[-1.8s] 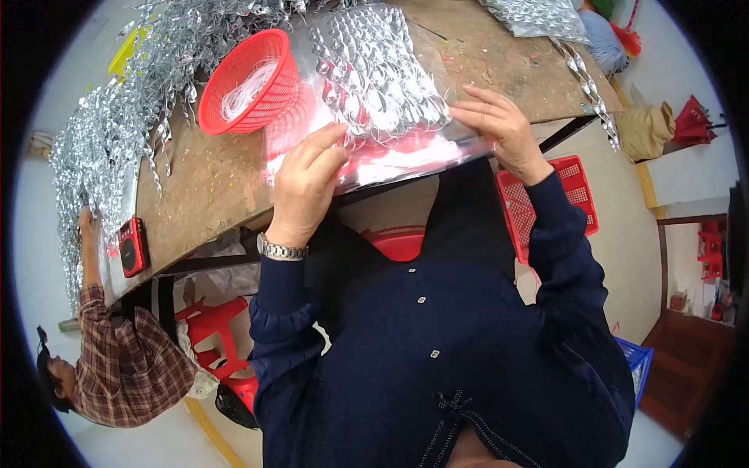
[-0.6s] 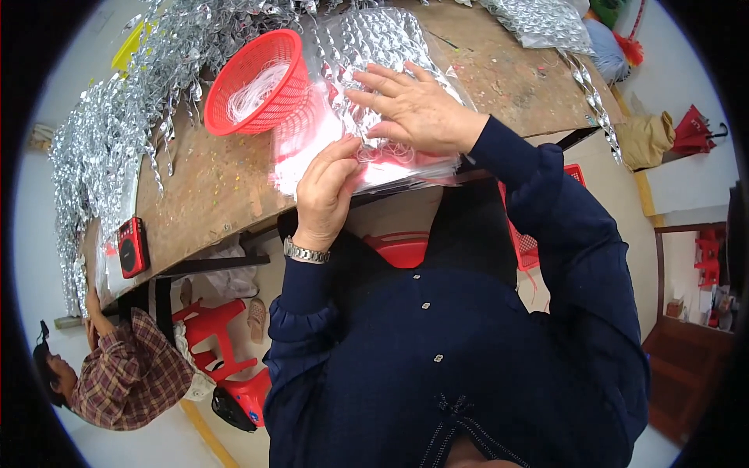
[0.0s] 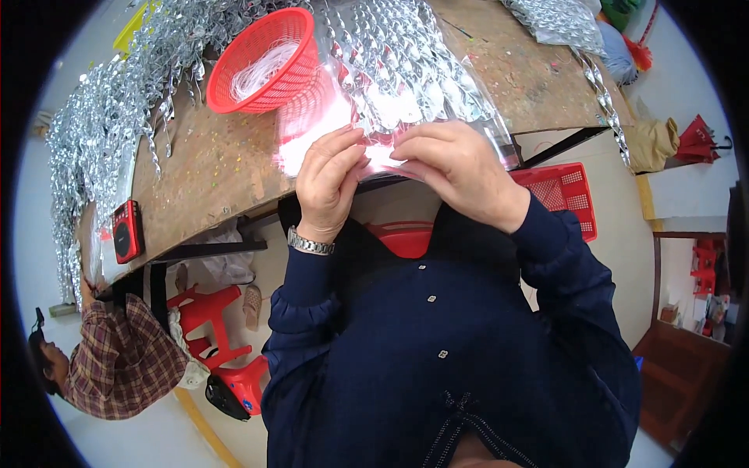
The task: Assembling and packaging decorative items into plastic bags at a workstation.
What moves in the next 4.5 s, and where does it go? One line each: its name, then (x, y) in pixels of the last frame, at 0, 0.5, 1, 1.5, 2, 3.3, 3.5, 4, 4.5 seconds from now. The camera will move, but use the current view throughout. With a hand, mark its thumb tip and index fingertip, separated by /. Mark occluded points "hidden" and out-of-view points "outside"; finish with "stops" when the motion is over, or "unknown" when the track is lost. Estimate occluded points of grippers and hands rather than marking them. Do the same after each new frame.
left hand: (364, 160)/(362, 148) (368, 165)/(366, 154) (368, 168)/(368, 156) stops
right hand: (411, 166)/(403, 155) (389, 168)/(386, 160) (378, 179)/(377, 166) (380, 177)/(380, 168) (377, 175)/(375, 166) (391, 180)/(391, 167) (379, 184)/(382, 174) (383, 186)/(389, 178) (404, 176)/(408, 172)

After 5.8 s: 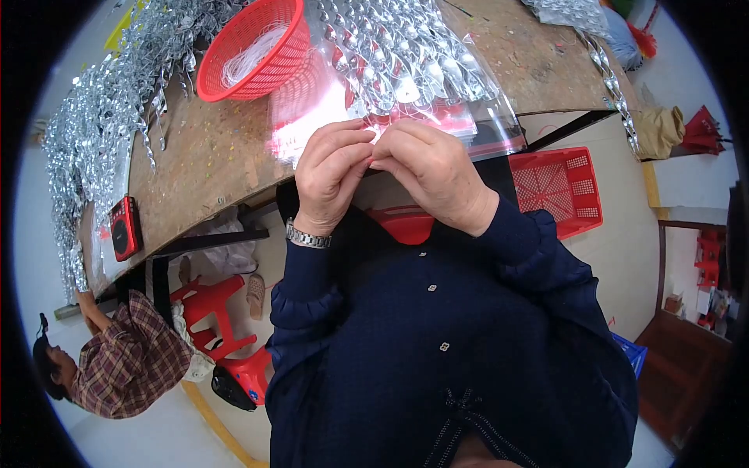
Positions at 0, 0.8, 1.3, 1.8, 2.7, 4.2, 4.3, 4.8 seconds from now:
red peel-off strip: (494, 146) (491, 147) (492, 147) (491, 147) (478, 150) stops
right hand: (383, 160)/(383, 151) (380, 163)/(386, 155) (390, 162)/(393, 154) (387, 160)/(388, 154) (389, 177)/(386, 171) (383, 174)/(384, 172) (384, 174)/(385, 172) (380, 176)/(379, 169)

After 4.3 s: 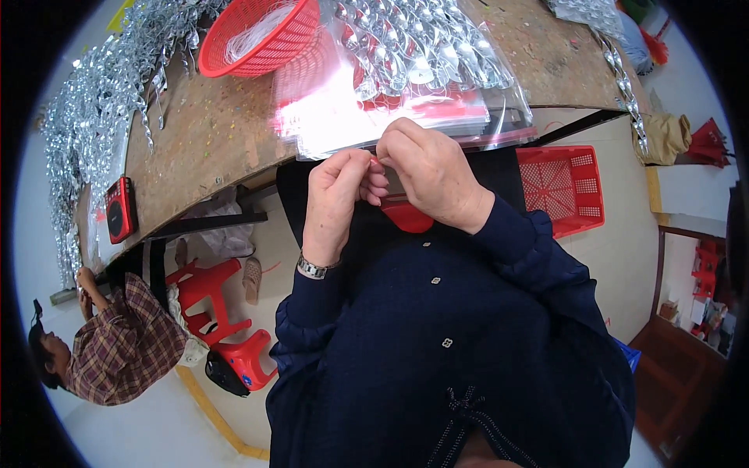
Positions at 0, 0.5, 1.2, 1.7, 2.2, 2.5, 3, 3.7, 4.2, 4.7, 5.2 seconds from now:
clear bag of silver spirals: (418, 49) (418, 50) (419, 49) (418, 48) (420, 44) (422, 42) (432, 37) (427, 35) (426, 30) stops
red peel-off strip: (486, 139) (486, 140) (485, 138) (445, 143) (589, 141) (617, 152) (613, 150) (604, 144) (594, 90) (573, 71) (565, 74)
left hand: (359, 153)/(379, 162) (361, 154)/(381, 164) (367, 148)/(381, 161) (359, 145)/(372, 160) (352, 150)/(365, 164) (338, 149)/(352, 154) (345, 149)/(355, 117) (357, 129)/(362, 111) (355, 129)/(357, 117) (355, 122)/(354, 116) (352, 103)/(358, 109)
right hand: (392, 158)/(393, 155) (388, 159)/(387, 152) (393, 162)/(393, 155) (478, 151)/(475, 156) (654, 177)/(656, 180) (599, 201)/(599, 196) (530, 169)/(534, 164) (526, 129)/(538, 99) (514, 112)/(522, 104) (521, 100)/(523, 100) (523, 82)/(518, 90)

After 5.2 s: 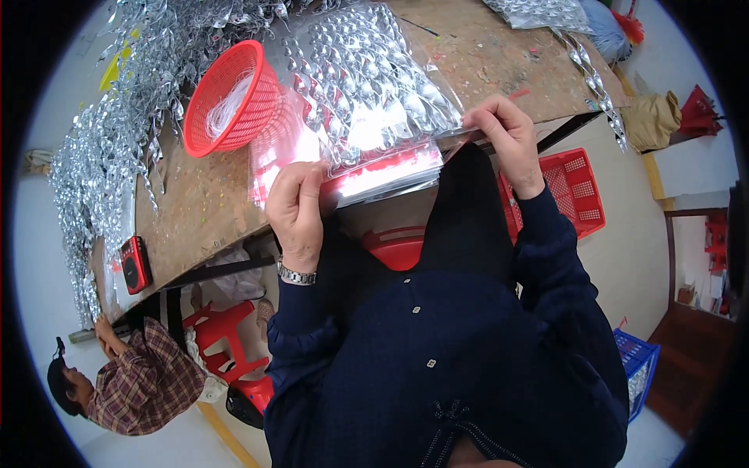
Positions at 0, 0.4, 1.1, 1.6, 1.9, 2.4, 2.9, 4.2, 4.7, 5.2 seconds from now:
red peel-off strip: (517, 95) (515, 94) (515, 94) (516, 95) (516, 94) (505, 88) (490, 82) stops
left hand: (313, 170)/(321, 174) (307, 159)/(314, 171) (318, 156)/(310, 175) (323, 157)/(312, 171) (317, 154)/(307, 161) (397, 171)/(389, 119) (416, 186)/(404, 124) (316, 150)/(305, 138) (323, 143)/(332, 149) (320, 155)/(339, 163)
right hand: (476, 113)/(473, 123) (460, 103)/(463, 115) (454, 100)/(461, 106) (457, 101)/(466, 103) (457, 100)/(466, 99) (483, 110)/(471, 88) (413, 158)/(428, 96) (458, 94)/(457, 96) (452, 92)/(442, 99) (462, 89)/(447, 97)

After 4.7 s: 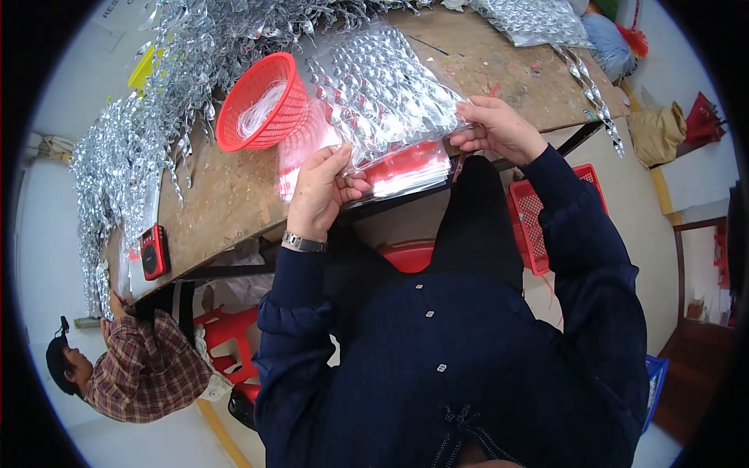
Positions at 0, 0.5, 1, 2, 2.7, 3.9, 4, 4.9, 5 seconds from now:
clear bag of silver spirals: (377, 90) (389, 100) (395, 112) (433, 61) (488, 67) outside outside (537, 13) (537, 13)
left hand: (345, 146)/(352, 153) (341, 157)/(358, 166) (354, 171)/(360, 176) (378, 153)/(388, 127) (438, 130)/(428, 106) (390, 139)/(388, 120) stops
right hand: (458, 105)/(451, 112) (468, 102)/(455, 110) (469, 121)/(456, 127) (463, 167)/(456, 129) (504, 122)/(498, 99) (555, 6)/(549, 4) (551, 6)/(546, 4) (551, 34)/(553, 42) (550, 38)/(555, 45)

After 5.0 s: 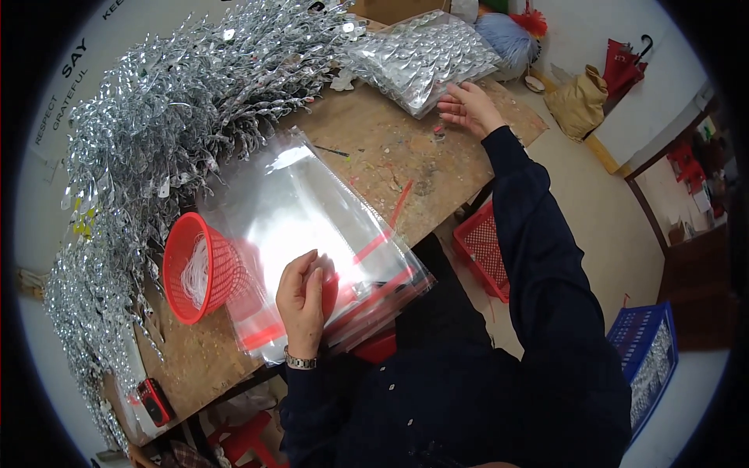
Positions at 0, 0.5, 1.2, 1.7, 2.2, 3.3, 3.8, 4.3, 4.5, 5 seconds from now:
pair of silver spiral ornaments: (517, 148) (517, 148) (487, 131) (418, 161) (389, 156) (407, 186) stops
left hand: (315, 273)/(312, 255) (308, 275)/(306, 256) (307, 291)/(307, 278) (323, 300)/(320, 284) (332, 305)/(323, 285) (345, 310)/(323, 282) (379, 312)/(346, 275) (350, 308)/(317, 277) (336, 310)/(305, 280) unknown
right hand: (445, 84)/(452, 85) (476, 151)/(475, 139) (517, 166)/(518, 152) (466, 198)/(465, 181) (430, 184)/(432, 173) (437, 286)/(432, 256) (402, 312)/(393, 268) (401, 303)/(390, 269) (401, 289)/(395, 252) (386, 300)/(377, 261)

